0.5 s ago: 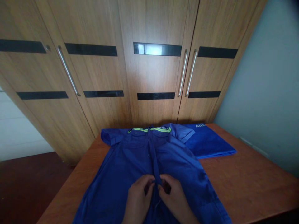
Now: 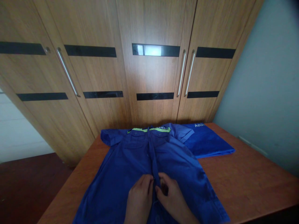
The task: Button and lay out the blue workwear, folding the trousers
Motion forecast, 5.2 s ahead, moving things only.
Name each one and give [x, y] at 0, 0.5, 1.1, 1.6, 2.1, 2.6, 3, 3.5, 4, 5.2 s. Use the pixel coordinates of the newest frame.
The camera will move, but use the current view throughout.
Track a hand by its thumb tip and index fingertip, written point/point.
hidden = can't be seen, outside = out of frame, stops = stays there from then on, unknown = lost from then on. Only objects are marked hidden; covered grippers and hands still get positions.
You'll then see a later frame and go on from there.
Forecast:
left hand: [149, 182]/[154, 184] [152, 178]/[152, 180] [151, 181]/[152, 181] [149, 184]/[152, 182] [152, 180]/[148, 186] [150, 182]/[152, 183] [155, 187]/[154, 193] [149, 157]/[152, 157] [147, 156]/[149, 156] [150, 154]/[152, 154]
right hand: [158, 189]/[153, 178] [153, 196]/[150, 178] [159, 179]/[155, 183] [156, 173]/[154, 177] [155, 175]/[154, 181] [155, 174]/[156, 179] [157, 166]/[158, 170] [156, 157]/[154, 158] [156, 155]/[153, 156] [154, 154]/[152, 151]

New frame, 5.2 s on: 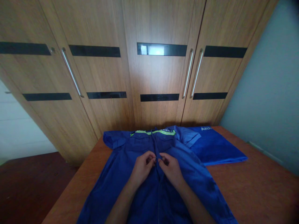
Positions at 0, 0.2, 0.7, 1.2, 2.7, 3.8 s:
left hand: [156, 159]/[157, 160] [156, 158]/[157, 159] [155, 156]/[154, 160] [156, 161]/[157, 160] [155, 159]/[156, 156] [153, 147]/[156, 147]
right hand: [159, 159]/[157, 156] [157, 162]/[155, 156] [159, 159]/[155, 158] [160, 159]/[158, 160] [160, 160]/[158, 156] [160, 145]/[158, 144]

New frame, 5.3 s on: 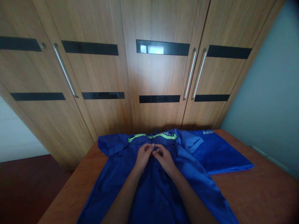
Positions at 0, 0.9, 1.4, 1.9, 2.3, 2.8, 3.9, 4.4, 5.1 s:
blue work shirt with reflective stripe: [155, 176] [158, 177] [158, 177] [159, 177] [160, 176] [159, 175] [160, 171] stops
left hand: [153, 147]/[155, 149] [155, 151]/[157, 151] [161, 159]/[166, 157] [151, 153]/[155, 145] [160, 141]/[159, 138] [158, 140]/[157, 138] [159, 129]/[160, 129] [158, 131]/[160, 133] [157, 136]/[160, 138]
right hand: [154, 152]/[153, 147] [160, 147]/[159, 152] [157, 145]/[157, 144] [165, 140]/[164, 140] [166, 140]/[164, 141] [163, 143]/[162, 143] [166, 137]/[165, 129] [164, 139]/[162, 131] [160, 146]/[159, 136]

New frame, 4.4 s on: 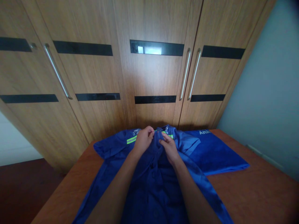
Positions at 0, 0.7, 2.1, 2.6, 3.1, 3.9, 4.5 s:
blue work shirt with reflective stripe: [154, 174] [154, 174] [154, 175] [154, 177] [154, 180] [155, 176] [155, 173]
left hand: [153, 133]/[155, 134] [152, 138]/[156, 139] [153, 141]/[155, 141] [152, 145]/[154, 142] [155, 157]/[156, 157] [153, 135]/[147, 133] [137, 120]/[137, 119]
right hand: [159, 141]/[157, 133] [155, 148]/[155, 137] [157, 140]/[156, 141] [157, 143]/[158, 149] [156, 137]/[156, 135] [163, 136]/[165, 137] [169, 130]/[169, 126]

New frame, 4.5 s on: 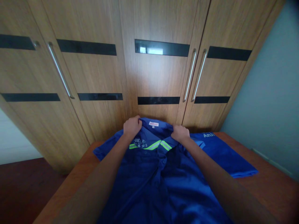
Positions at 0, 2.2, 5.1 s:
blue work shirt with reflective stripe: [159, 177] [153, 185] [147, 184]
left hand: [140, 121]/[140, 120] [111, 163]/[109, 160] [93, 145]/[91, 142]
right hand: [173, 132]/[173, 128] [185, 145]/[186, 142] [192, 142]/[194, 141]

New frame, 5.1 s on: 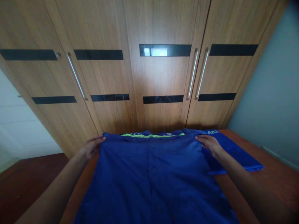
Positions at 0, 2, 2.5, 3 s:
blue work shirt with reflective stripe: [153, 173] [155, 175] [155, 176] [154, 185]
left hand: [106, 139]/[104, 136] [114, 149]/[114, 152] unknown
right hand: [195, 137]/[197, 137] [194, 139]/[194, 142] [197, 142]/[195, 149] [206, 157]/[206, 163]

